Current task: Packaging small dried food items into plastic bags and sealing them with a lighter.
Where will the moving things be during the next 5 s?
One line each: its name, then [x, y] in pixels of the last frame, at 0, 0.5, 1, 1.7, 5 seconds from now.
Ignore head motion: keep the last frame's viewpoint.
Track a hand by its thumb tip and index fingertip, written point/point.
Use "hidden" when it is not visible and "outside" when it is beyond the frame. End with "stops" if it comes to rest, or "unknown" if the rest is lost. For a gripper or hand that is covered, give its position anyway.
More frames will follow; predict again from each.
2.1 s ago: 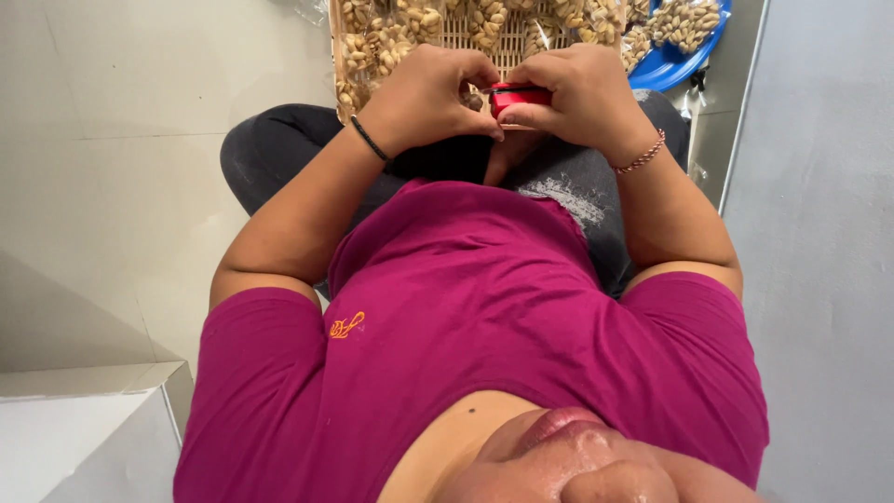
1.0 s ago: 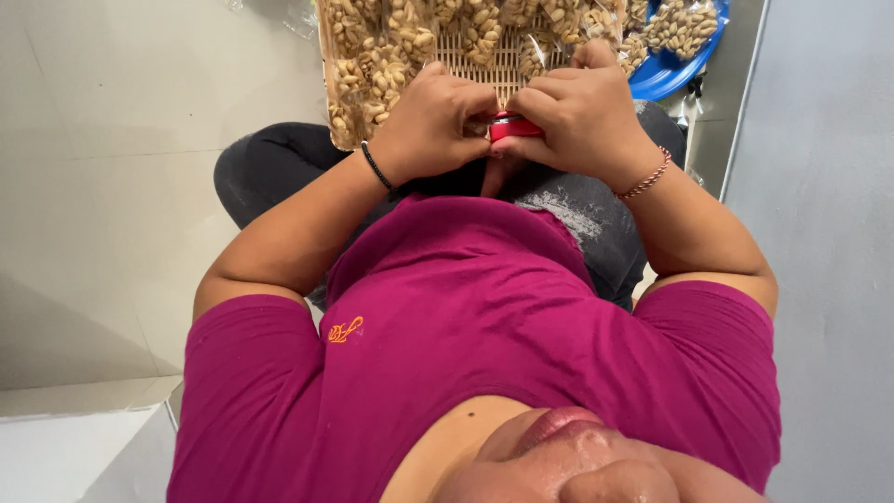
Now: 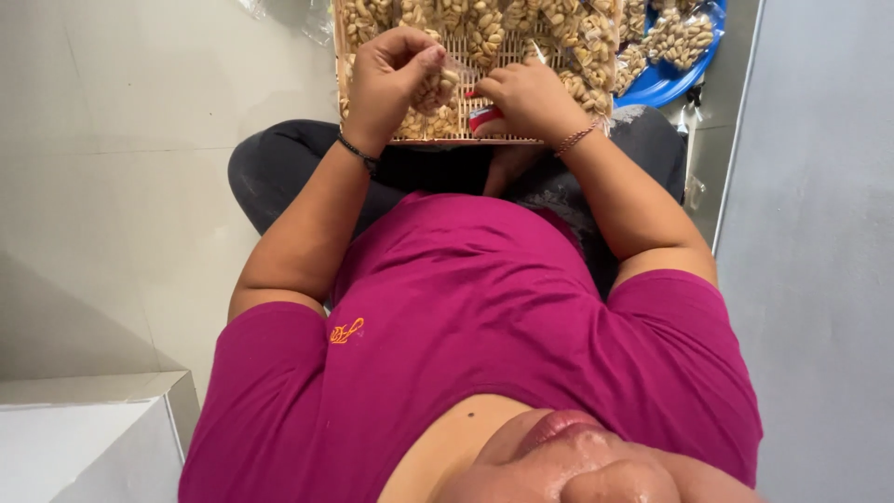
red stapler: [486, 112] [525, 114] stops
small clear bag of nuts: [437, 84] [476, 48] [482, 42] [473, 42] hidden
left hand: [436, 52]/[437, 54] [463, 19]/[468, 16] [479, 58]/[474, 37] [458, 60]/[472, 29] [295, 68]/[296, 57]
right hand: [481, 131]/[484, 92] [478, 85]/[469, 51] [483, 80]/[493, 59] [491, 68]/[497, 39] unknown

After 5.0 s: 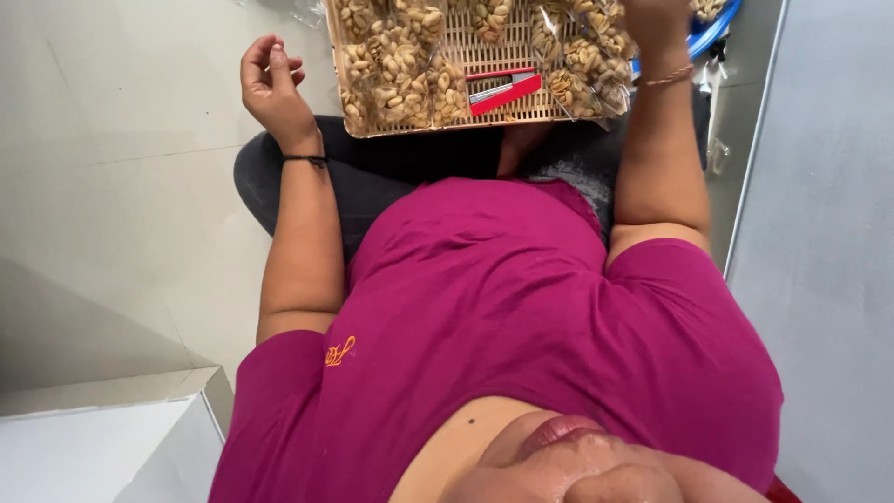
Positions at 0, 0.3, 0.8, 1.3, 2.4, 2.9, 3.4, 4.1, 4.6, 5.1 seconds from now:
small clear bag of nuts: [448, 92] [448, 92] [458, 91] [476, 52] [467, 65] [468, 64] [468, 65] [461, 77] stops
left hand: [275, 51]/[274, 39] [284, 47]/[284, 35] [291, 55]/[292, 43] [329, 62]/[315, 45] [468, 58]/[467, 25] [450, 52]/[450, 42] [446, 52]/[436, 34] [457, 51]/[439, 34] [453, 51]/[448, 46] [451, 49]/[447, 39]

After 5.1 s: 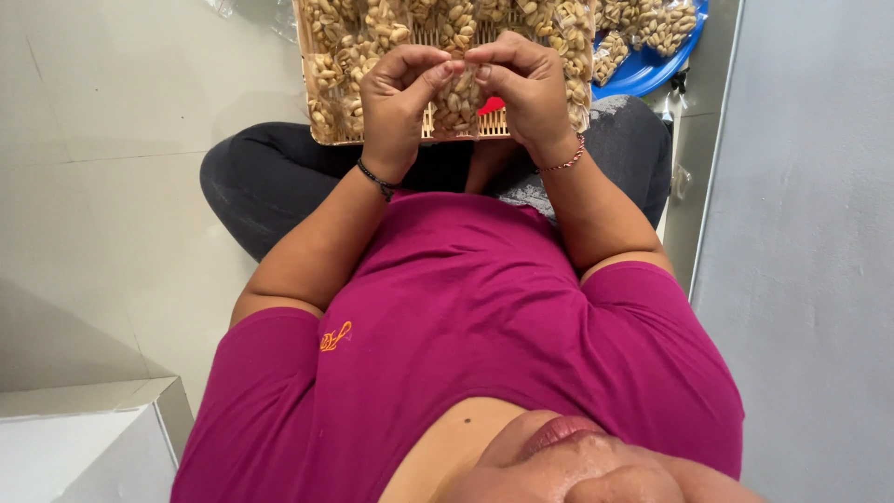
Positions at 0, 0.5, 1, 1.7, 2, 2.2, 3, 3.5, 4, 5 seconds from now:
small clear bag of nuts: [460, 102] [459, 104] [460, 108] [452, 108] [444, 102] [448, 103] [447, 101] [446, 103] [441, 104] [439, 102]
left hand: [448, 70]/[445, 61] [444, 73]/[443, 59] [436, 81]/[441, 79] [452, 82]/[432, 84] [448, 79]/[432, 82] [452, 86]/[436, 85] [448, 82]/[452, 73] [439, 84]/[449, 68] [446, 87]/[446, 73] [440, 82]/[442, 83]
right hand: [476, 72]/[474, 58] [480, 72]/[476, 65] [477, 80]/[478, 82] [473, 87]/[464, 88] [514, 50]/[488, 54] [473, 86]/[469, 79] [472, 82]/[466, 80] [468, 83]/[468, 84] [463, 81]/[460, 81] [458, 83]/[457, 84]

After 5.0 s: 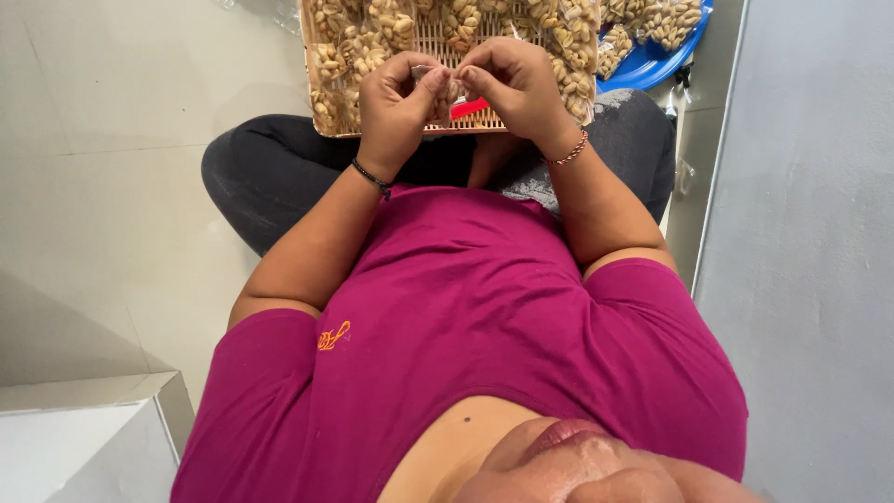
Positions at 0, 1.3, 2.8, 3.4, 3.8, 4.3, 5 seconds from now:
red stapler: [471, 103] [504, 79] [502, 87] [504, 91] [501, 94] [501, 99] hidden
small clear bag of nuts: [441, 95] [418, 97] hidden [442, 103] stops
left hand: [443, 74]/[445, 75] [438, 75]/[434, 72] [451, 76]/[454, 75] [455, 83]/[456, 86] [458, 80]/[456, 88] [459, 91]/[461, 95] [460, 96]/[461, 97]
right hand: [461, 75]/[461, 76] [493, 112]/[485, 60] [456, 110]/[472, 74] [463, 95]/[479, 82] [467, 83]/[480, 89] [466, 90]/[481, 93] [457, 94]/[480, 88]

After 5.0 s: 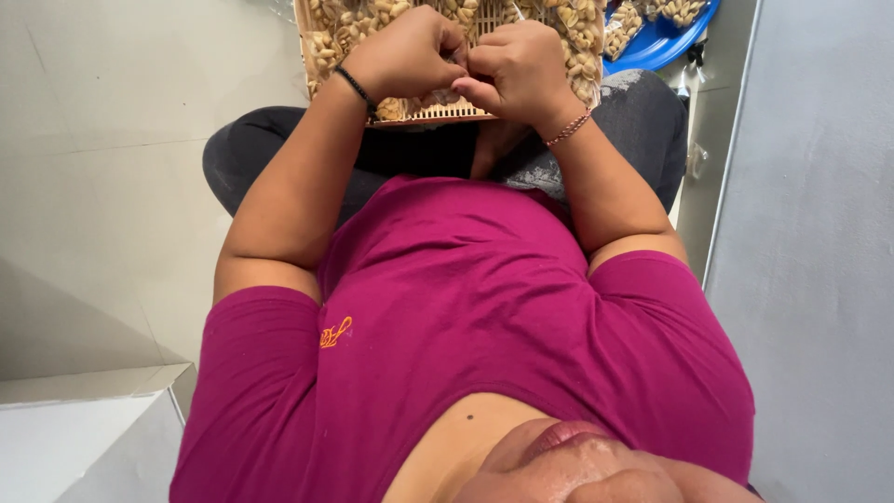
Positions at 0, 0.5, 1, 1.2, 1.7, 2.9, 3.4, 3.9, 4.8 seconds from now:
small clear bag of nuts: [437, 96] [438, 92] [445, 82] hidden hidden [448, 70] [444, 73] [453, 93] [452, 106]
left hand: [453, 82]/[455, 84] [459, 80]/[454, 78] [476, 97]/[455, 64] [473, 112]/[460, 102] [470, 91]/[463, 92] [451, 53]/[454, 32] [447, 49]/[447, 33] [466, 74]/[456, 62] [465, 83]/[464, 82]
right hand: [449, 81]/[474, 74] [449, 67]/[476, 71] [457, 54]/[475, 63] [456, 59]/[476, 64] [456, 59]/[465, 50] [481, 55]/[483, 38] [489, 40]/[489, 24] [477, 65]/[480, 47] [507, 69]/[494, 48]

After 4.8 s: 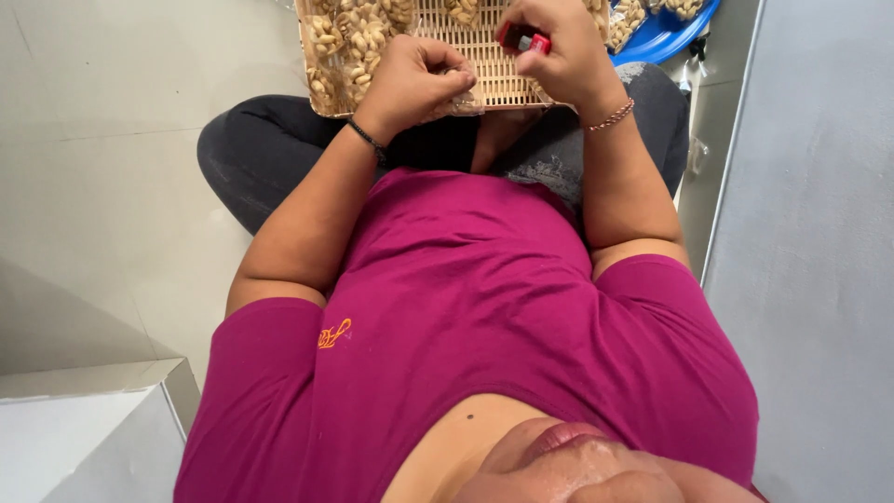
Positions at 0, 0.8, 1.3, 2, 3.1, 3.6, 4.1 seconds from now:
red stapler: [527, 41] [494, 62] [488, 63] hidden hidden hidden hidden
small clear bag of nuts: [455, 101] [460, 108] [467, 106] [481, 97] hidden hidden hidden
left hand: [469, 76]/[468, 76] [475, 79]/[474, 85] [484, 79]/[472, 82] [503, 109]/[479, 79] [532, 110]/[478, 56] [529, 114]/[476, 72] [525, 117]/[488, 44]
right hand: [513, 63]/[499, 41] [483, 67]/[479, 59] [473, 68]/[490, 62] [476, 66]/[491, 66] [463, 67]/[479, 68] [463, 74]/[480, 76] [467, 57]/[484, 60]

